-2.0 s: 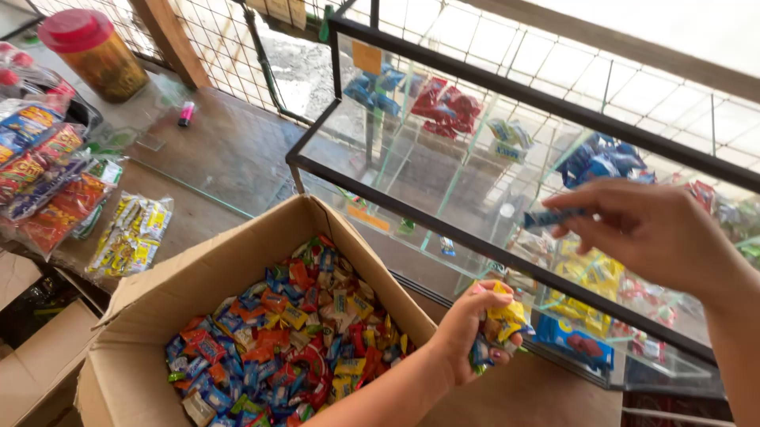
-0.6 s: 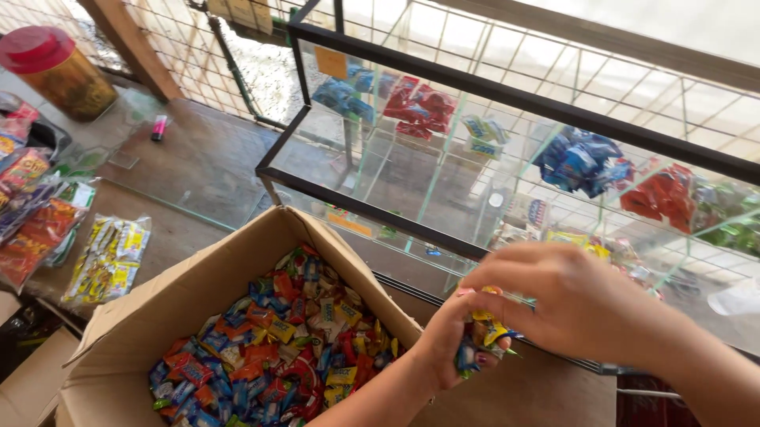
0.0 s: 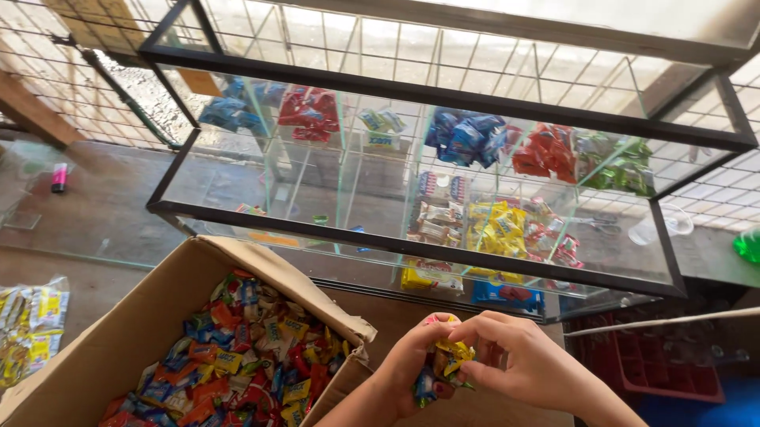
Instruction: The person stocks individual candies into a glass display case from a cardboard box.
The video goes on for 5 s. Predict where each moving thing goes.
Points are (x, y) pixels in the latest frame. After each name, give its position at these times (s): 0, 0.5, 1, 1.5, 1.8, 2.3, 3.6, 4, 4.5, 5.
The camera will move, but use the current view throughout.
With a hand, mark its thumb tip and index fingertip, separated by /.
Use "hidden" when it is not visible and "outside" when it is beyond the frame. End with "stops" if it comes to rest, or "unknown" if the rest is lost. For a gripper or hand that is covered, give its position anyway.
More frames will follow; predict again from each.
handful of assorted candies: (442, 362) (430, 347) (427, 340) (427, 343) (427, 344) (426, 340) (414, 331) (415, 330) (415, 329) (413, 323)
yellow wrapped candy: (456, 352) (497, 284) hidden hidden hidden hidden hidden hidden hidden hidden
yellow wrapped candy: hidden (439, 343) (433, 336) (436, 345) (439, 345) (460, 340) hidden hidden hidden hidden
blue wrapped candy: hidden (453, 336) (447, 329) (449, 326) (449, 322) (444, 323) hidden hidden (448, 323) (470, 296)
left hand: (450, 323)/(455, 324) (436, 310)/(440, 314) (429, 306)/(435, 306) (436, 313)/(438, 312) (436, 315)/(439, 312) (436, 311)/(438, 305) (429, 308)/(424, 296) (429, 308)/(423, 297) (428, 309)/(424, 292) (426, 306)/(420, 291)
right hand: (466, 368)/(451, 338) (518, 287)/(512, 283) (520, 281)/(518, 272) (443, 363)/(437, 341) (453, 354)/(447, 344) (484, 332)/(472, 331) (443, 341)/(443, 323) (423, 328)/(431, 296) (449, 337)/(446, 329) (470, 311)/(479, 287)

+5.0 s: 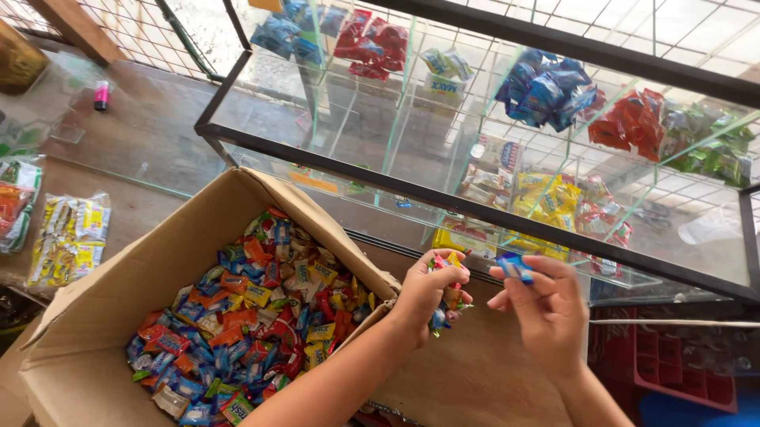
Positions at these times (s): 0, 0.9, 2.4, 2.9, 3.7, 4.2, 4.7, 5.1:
handful of assorted candies: (446, 287) (446, 285) (470, 310) (471, 312) (466, 311) (459, 301) (453, 280) (449, 278)
red wrapped candy: hidden hidden (475, 300) (476, 301) (476, 289) (474, 272) (471, 253) outside
left hand: (464, 273)/(458, 257) (465, 280)/(464, 259) (499, 319)/(509, 282) (504, 322)/(510, 286) (486, 310)/(493, 281) (490, 298)/(488, 279) (483, 275)/(473, 250) (463, 262)/(465, 244)
right hand: (512, 284)/(526, 262) (556, 22)/(549, 19) (506, 298)/(501, 286) (513, 299)/(509, 291) (560, 266)/(555, 258) (480, 285)/(477, 267) (481, 242)/(466, 231) outside

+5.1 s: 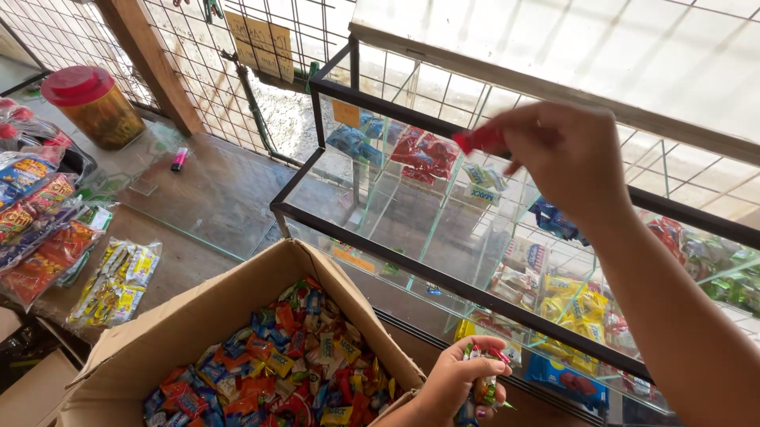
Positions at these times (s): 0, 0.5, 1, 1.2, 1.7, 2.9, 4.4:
handful of assorted candies: (484, 380) (481, 378) (482, 394) (487, 396) (478, 402) (480, 409) (478, 403)
brown and white wrapped candy: hidden (485, 380) (495, 396) (498, 405) (505, 385) hidden hidden
left hand: (500, 365)/(502, 346) (493, 350)/(501, 339) (495, 360)/(505, 354) (505, 370)/(508, 360) (493, 361)/(498, 361) (493, 364)/(507, 373) (488, 366)/(496, 370)
right hand: (507, 133)/(492, 128) (501, 140)/(492, 121) (516, 390)/(512, 377) (501, 419)/(507, 396) (515, 406)/(513, 394) (497, 399)/(499, 390) (538, 405)/(530, 402)

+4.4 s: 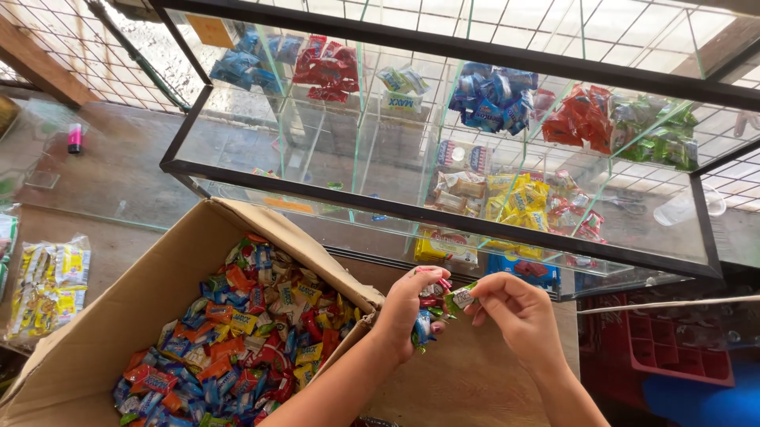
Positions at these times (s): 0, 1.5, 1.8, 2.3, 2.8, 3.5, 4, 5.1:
handful of assorted candies: (430, 308) (512, 304) (517, 327) (504, 334) (494, 322) (495, 328) (483, 333) (476, 319)
red and white wrapped candy: hidden (528, 274) (553, 302) (535, 317) hidden hidden hidden hidden
red and white wrapped candy: hidden hidden hidden hidden (520, 297) (533, 304) (588, 269) hidden
left hand: (433, 272)/(443, 274) (526, 271)/(540, 275) (553, 302)/(552, 306) (544, 318)/(540, 312) (517, 303)/(525, 286) (532, 306)/(534, 300) (508, 280)/(520, 287) (494, 275)/(505, 270)
right hand: (485, 294)/(476, 294) (706, 220)/(690, 213) (580, 300)/(566, 278) (540, 307)/(532, 303) (621, 266)/(619, 267) (554, 302)/(544, 293) (611, 281)/(611, 279) (517, 324)/(517, 318)

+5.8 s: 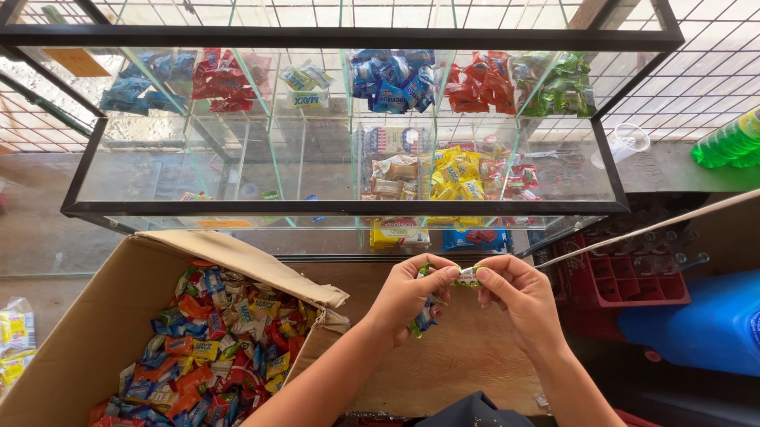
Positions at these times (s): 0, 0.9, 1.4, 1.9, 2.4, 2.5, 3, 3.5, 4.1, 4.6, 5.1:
handful of assorted candies: (424, 308) (412, 290) (419, 284) (428, 296) (421, 317) (419, 311) (412, 305) (410, 303) (411, 296) (393, 284) (390, 281)
green and white wrapped candy: (468, 276) (530, 206) hidden hidden hidden hidden hidden hidden hidden hidden hidden
green and white wrapped candy: hidden (414, 263) (433, 252) (448, 257) (456, 268) (481, 238) (671, 8) hidden hidden hidden hidden
pale white wrapped candy: hidden hidden hidden hidden hidden hidden (425, 299) (432, 292) (445, 270) (397, 46) (331, 87)
blue wrapped candy: hidden hidden hidden hidden hidden hidden (410, 306) (406, 303) (409, 294) (391, 279) (389, 276)
green and white wrapped candy: hidden hidden hidden hidden hidden hidden (405, 321) (406, 320) (411, 311) (396, 297) (392, 293)
left hand: (455, 268)/(454, 272) (410, 259)/(445, 243) (440, 258)/(442, 233) (459, 269)/(465, 258) (459, 278)/(468, 269) (452, 265)/(462, 261) (424, 278)/(446, 259) (417, 282)/(444, 241) (419, 272)/(446, 230) (395, 242)/(413, 220) (391, 239)/(408, 220)
right hand: (485, 272)/(477, 269) (553, 230)/(553, 214) (660, 60)/(671, 49) (512, 221)/(504, 215) (472, 263)/(464, 262) (505, 232)/(497, 227) (697, 39)/(708, 17) (493, 237)/(485, 230) (442, 282)/(432, 266) (404, 106)/(387, 60) (326, 52)/outside

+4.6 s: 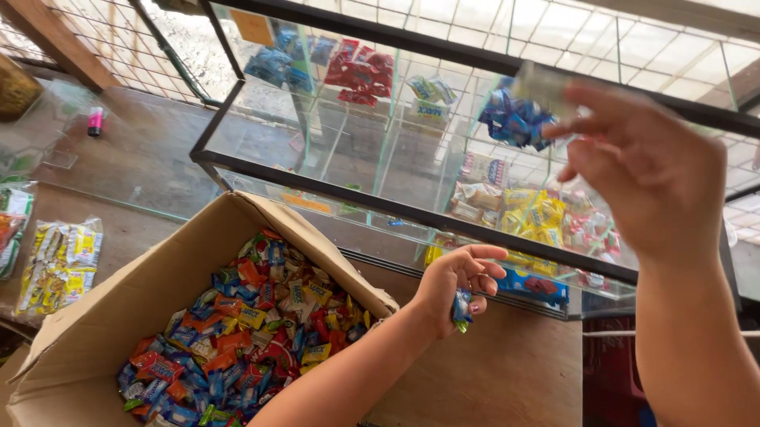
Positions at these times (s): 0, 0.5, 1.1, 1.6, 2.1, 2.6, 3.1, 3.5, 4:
pale white wrapped candy: (540, 85) (450, 106) stops
blue wrapped candy: (461, 306) (458, 302) (459, 313) (488, 262) (596, 19) hidden hidden hidden hidden
green and white wrapped candy: (462, 325) (457, 320) (458, 325) (463, 314) (464, 318) (478, 315) (498, 327) (759, 233) hidden
left hand: (477, 270)/(499, 254) (472, 267)/(492, 253) (470, 270)/(491, 259) (462, 254)/(482, 262) (469, 263)/(491, 264) (474, 269)/(492, 265) (490, 285)/(509, 279) (489, 272)/(507, 269) (485, 273)/(500, 268)
right hand: (575, 149)/(576, 102) (505, 78)/(518, 2) (467, 328)/(463, 308) (521, 265)/(514, 259) (659, 47)/(657, 26) (478, 337)/(480, 306) (509, 337)/(516, 331) outside outside

